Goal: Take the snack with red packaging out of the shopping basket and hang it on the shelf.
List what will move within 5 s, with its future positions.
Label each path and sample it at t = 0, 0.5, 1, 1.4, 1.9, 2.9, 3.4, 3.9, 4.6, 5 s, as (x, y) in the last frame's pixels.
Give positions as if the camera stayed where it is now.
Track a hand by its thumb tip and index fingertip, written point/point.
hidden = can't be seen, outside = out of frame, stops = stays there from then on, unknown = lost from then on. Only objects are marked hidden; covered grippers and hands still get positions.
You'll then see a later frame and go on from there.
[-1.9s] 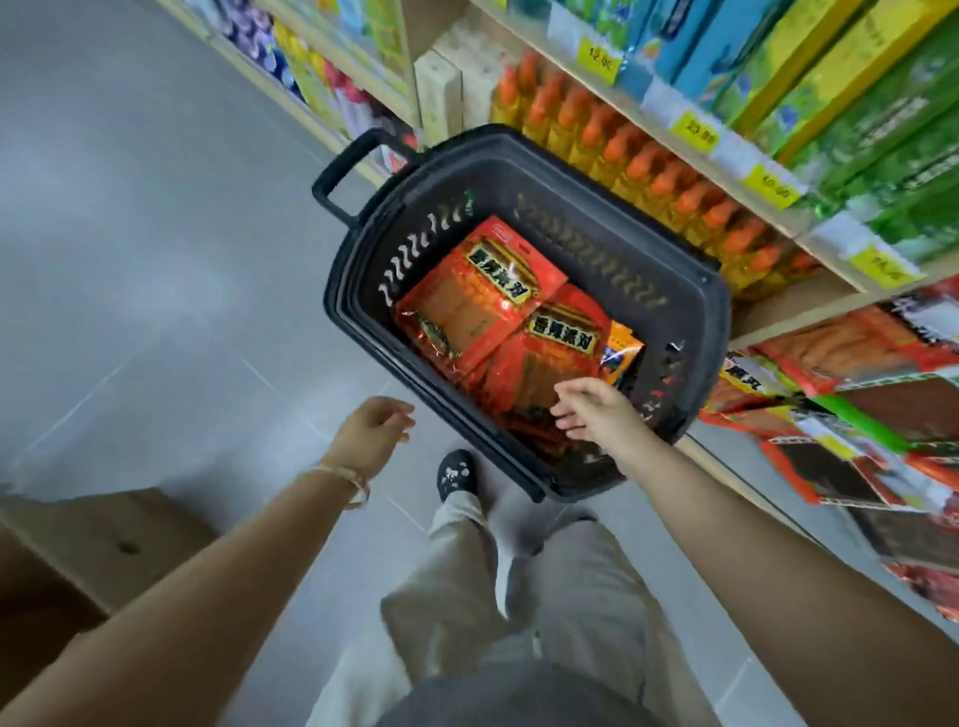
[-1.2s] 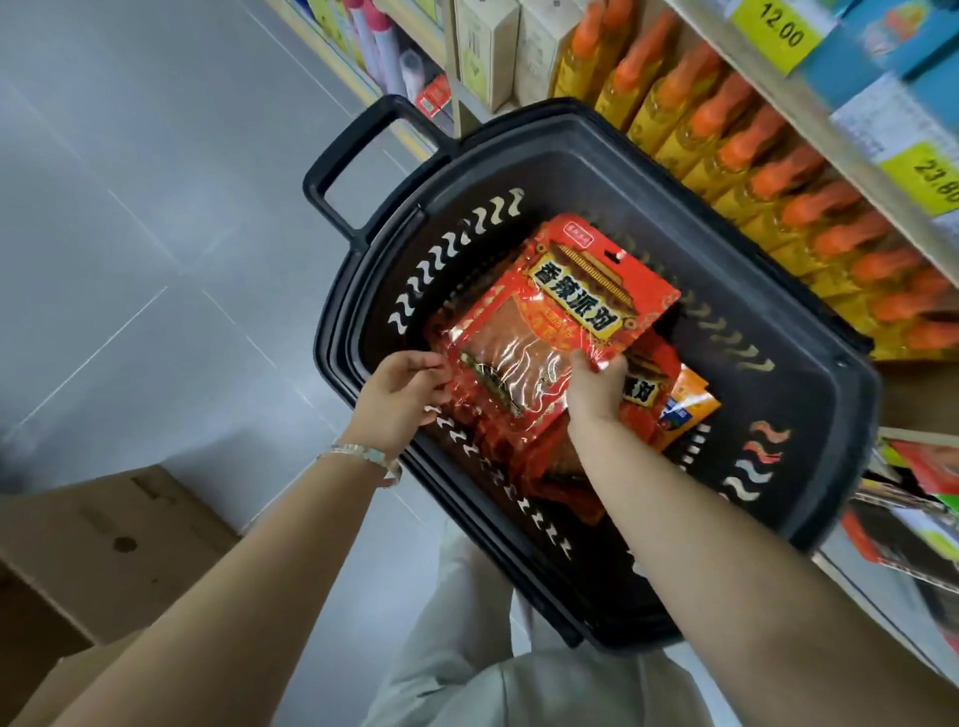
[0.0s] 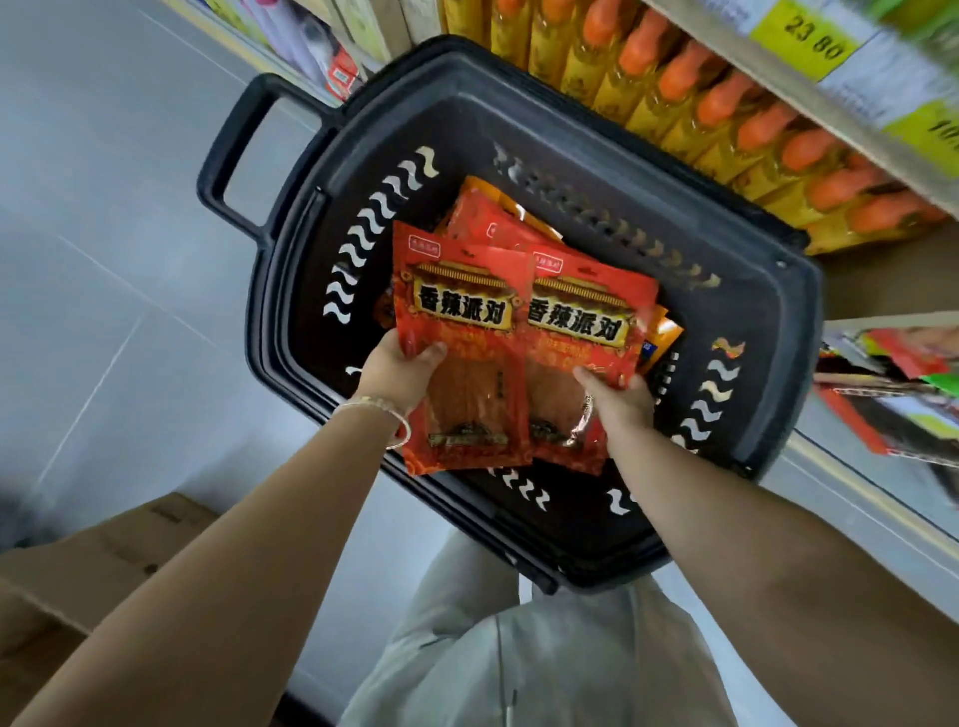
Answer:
red spicy snack packet: (462, 352) (557, 335) hidden hidden hidden hidden hidden hidden hidden hidden
red spicy snack packet: (577, 360) (783, 393) hidden hidden hidden hidden hidden hidden hidden hidden
left hand: (444, 333)/(431, 332) (502, 305)/(487, 296) unknown
right hand: (573, 365)/(605, 373) (843, 426)/(796, 410) unknown

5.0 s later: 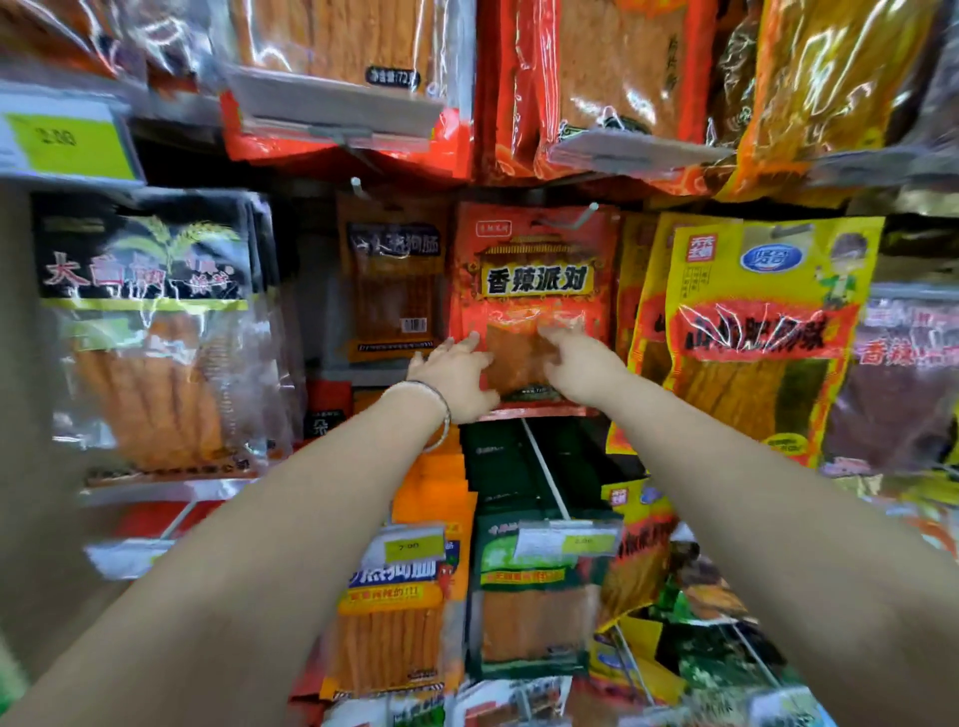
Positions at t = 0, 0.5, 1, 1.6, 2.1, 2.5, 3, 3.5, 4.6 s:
red spicy snack packet: (532, 307) (523, 392) stops
left hand: (493, 395)/(491, 350) outside unknown
right hand: (545, 360)/(540, 330) outside unknown

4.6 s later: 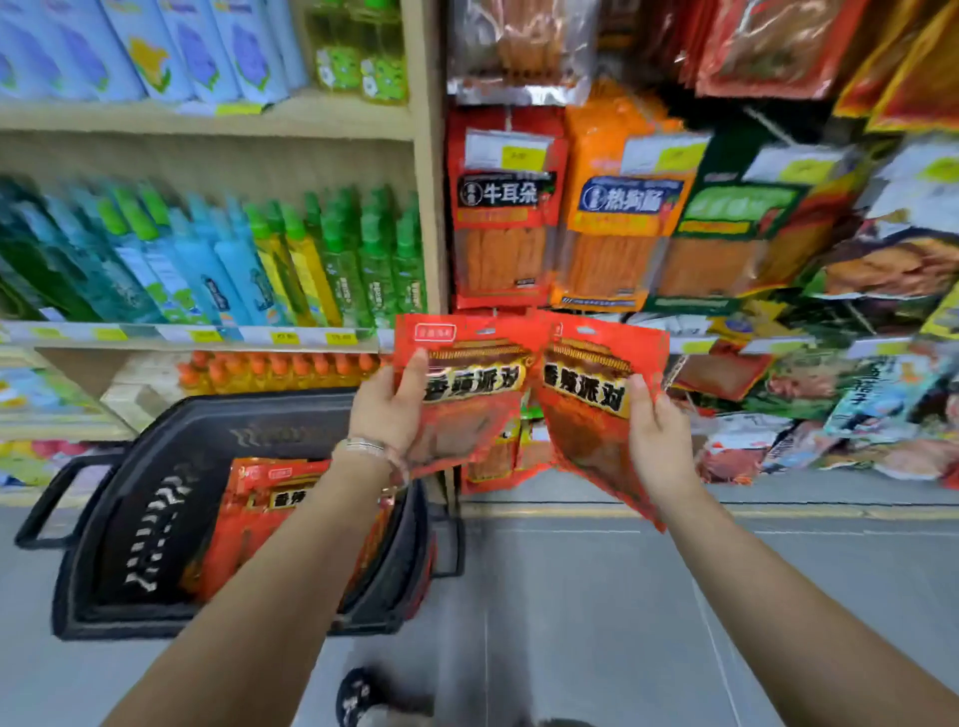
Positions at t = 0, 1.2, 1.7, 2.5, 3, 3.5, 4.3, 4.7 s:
red spicy snack packet: (462, 393) outside outside outside outside outside outside outside
red spicy snack packet: (602, 412) outside outside hidden hidden hidden hidden hidden
left hand: (418, 352)/(423, 390) outside outside outside outside (781, 7)/outside (734, 45)/outside (708, 236)/(705, 230)
right hand: (633, 378)/(611, 401) outside outside outside outside (842, 34)/outside (787, 28)/outside (775, 242)/(770, 231)

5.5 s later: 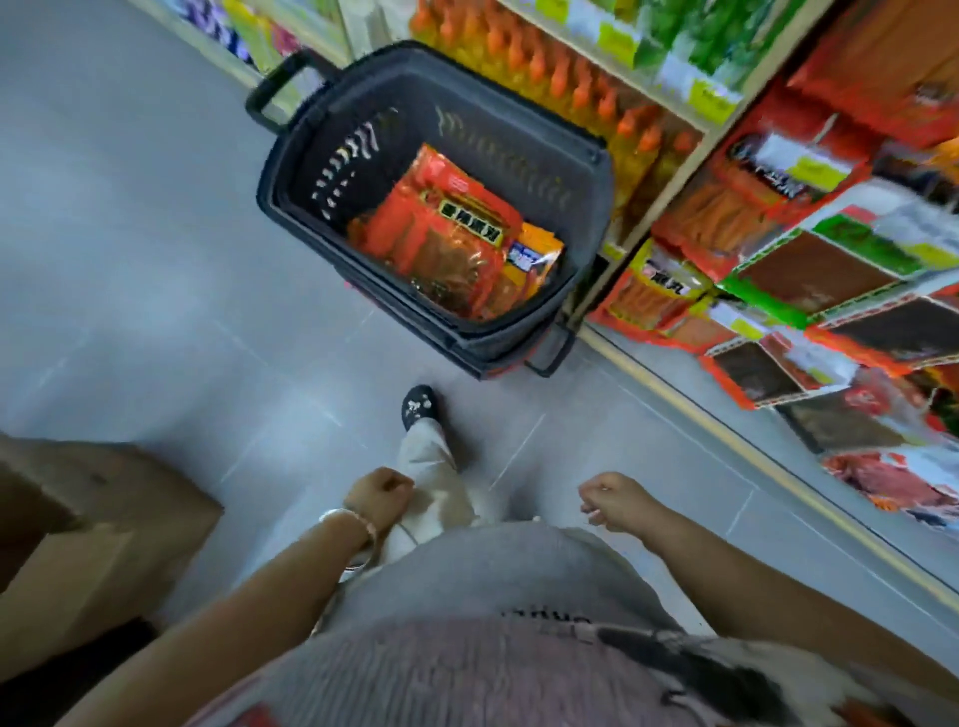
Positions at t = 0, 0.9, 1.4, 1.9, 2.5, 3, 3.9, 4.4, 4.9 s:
red spicy snack packet: (457, 247) (457, 232) (474, 239) (418, 190) (392, 186) (405, 110) outside hidden hidden
red spicy snack packet: hidden hidden (425, 196) (425, 196) (471, 247) (495, 234) outside hidden hidden
left hand: (406, 487)/(412, 486) (402, 212)/(413, 212) (411, 231)/(410, 233) (384, 203)/(375, 206) (369, 200)/(369, 190) (390, 106)/(393, 138) outside unknown
right hand: (584, 493)/(585, 503) (474, 258)/(480, 274) (485, 251)/(508, 258) (452, 197)/(452, 206) (465, 248)/(486, 264) (523, 207)/(527, 231) outside unknown

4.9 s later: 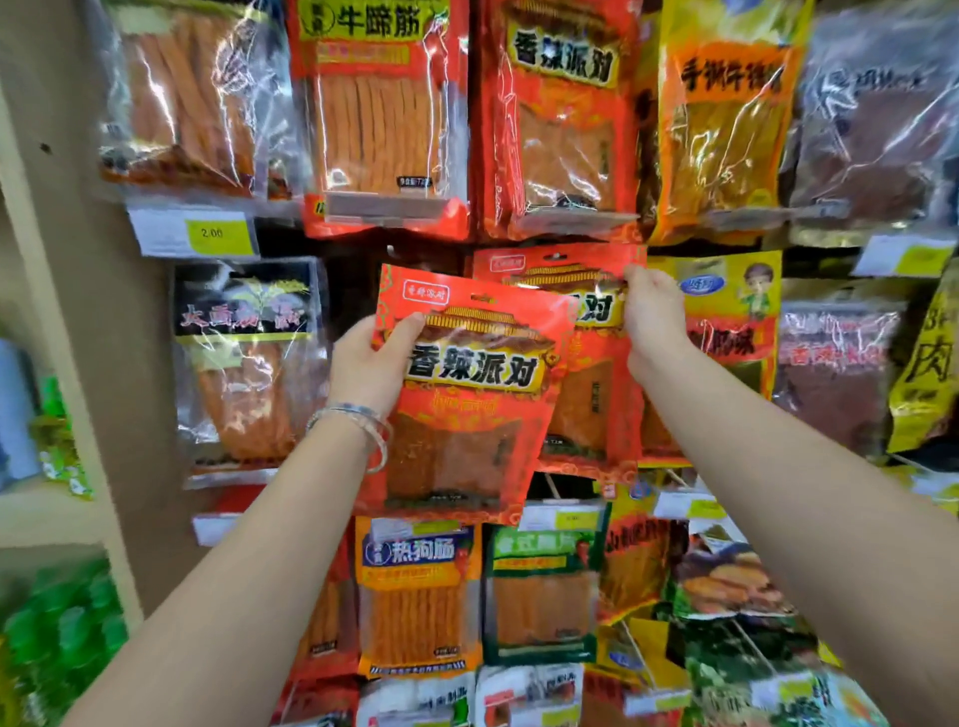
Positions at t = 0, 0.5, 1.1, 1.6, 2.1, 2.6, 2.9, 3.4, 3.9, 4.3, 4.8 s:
red spicy snack packet: (462, 396) (519, 383) (630, 357) (607, 337) (551, 337) (513, 319) (508, 329) hidden hidden hidden hidden
left hand: (416, 312)/(417, 341) (448, 312)/(455, 331) (473, 287)/(462, 254) (528, 275)/(516, 214) (504, 409)/(509, 361) (503, 429)/(507, 369) (501, 412)/(496, 380) outside unknown
right hand: (625, 269)/(615, 279) (618, 307)/(643, 284) (634, 268)/(634, 299) (614, 259)/(616, 270) (564, 418)/(565, 363) (549, 400)/(544, 340) (544, 387)/(542, 353) outside outside outside outside

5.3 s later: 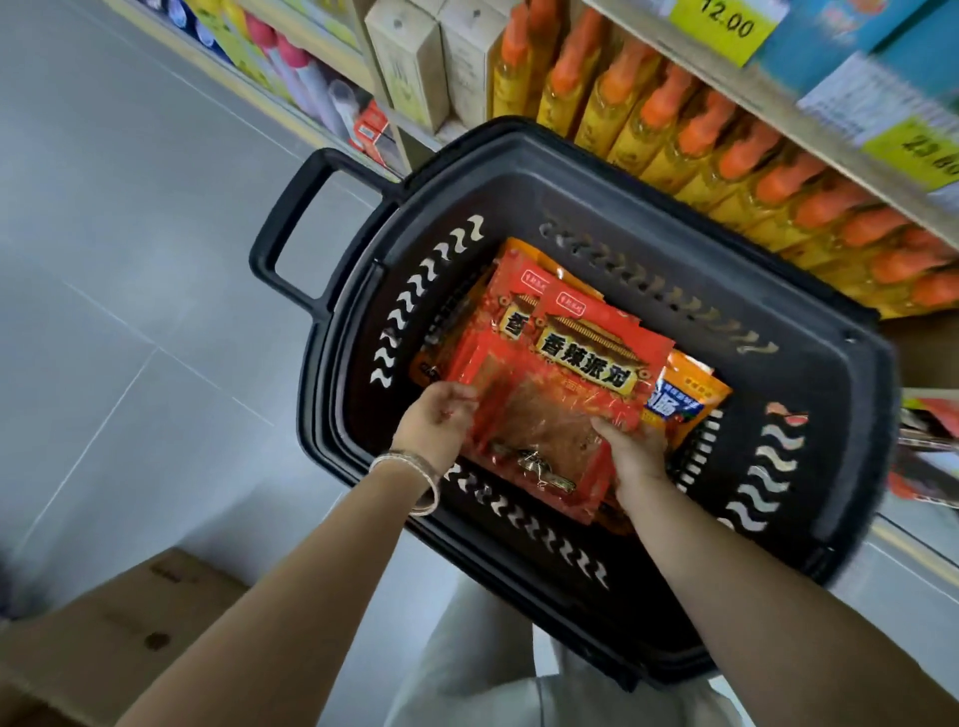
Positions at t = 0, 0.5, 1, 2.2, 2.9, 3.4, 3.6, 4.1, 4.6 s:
red spicy snack packet: (566, 399) (495, 386) (462, 394) hidden hidden hidden hidden hidden hidden
red spicy snack packet: (506, 318) (506, 318) (580, 372) outside hidden hidden hidden hidden hidden
left hand: (467, 403)/(477, 391) (466, 372)/(444, 372) (434, 384)/(419, 381) unknown
right hand: (588, 416)/(617, 423) (545, 396)/(545, 392) (560, 382)/(610, 405) unknown

